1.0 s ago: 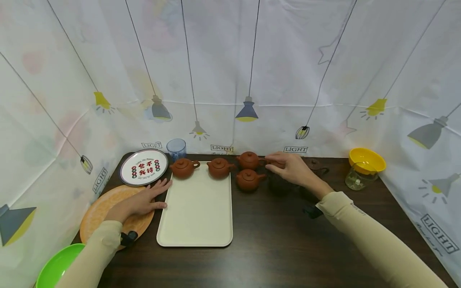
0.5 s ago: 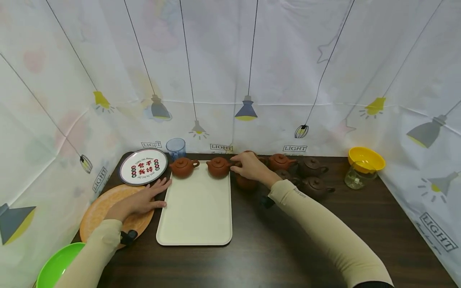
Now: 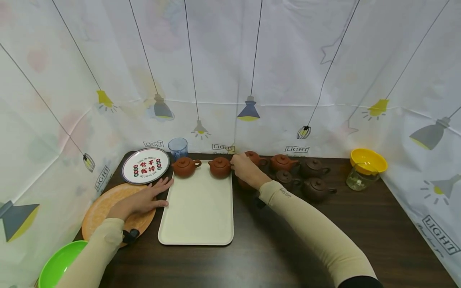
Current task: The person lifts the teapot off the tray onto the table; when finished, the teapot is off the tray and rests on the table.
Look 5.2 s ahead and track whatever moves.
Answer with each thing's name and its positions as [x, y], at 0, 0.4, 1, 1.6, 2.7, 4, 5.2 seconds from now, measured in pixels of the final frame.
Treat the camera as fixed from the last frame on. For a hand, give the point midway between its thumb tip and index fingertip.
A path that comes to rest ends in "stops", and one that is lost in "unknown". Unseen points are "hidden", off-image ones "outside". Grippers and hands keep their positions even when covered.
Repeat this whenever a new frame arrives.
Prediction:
reddish-brown clay teapot: [220, 167] [218, 166] [238, 190] [250, 204] stops
reddish-brown clay teapot: [184, 167] [184, 167] [184, 167] [184, 167] [184, 167] [184, 167] [233, 188]
right hand: [240, 169] [241, 168] [262, 187] [273, 199] [254, 181] [204, 166] [254, 182]

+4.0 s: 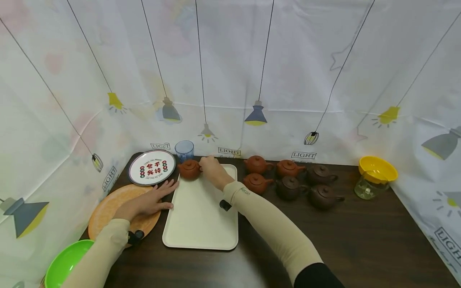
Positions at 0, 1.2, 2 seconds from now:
reddish-brown clay teapot: [189, 170] [239, 191] [298, 214]
right hand: [209, 169] [261, 186] [320, 208]

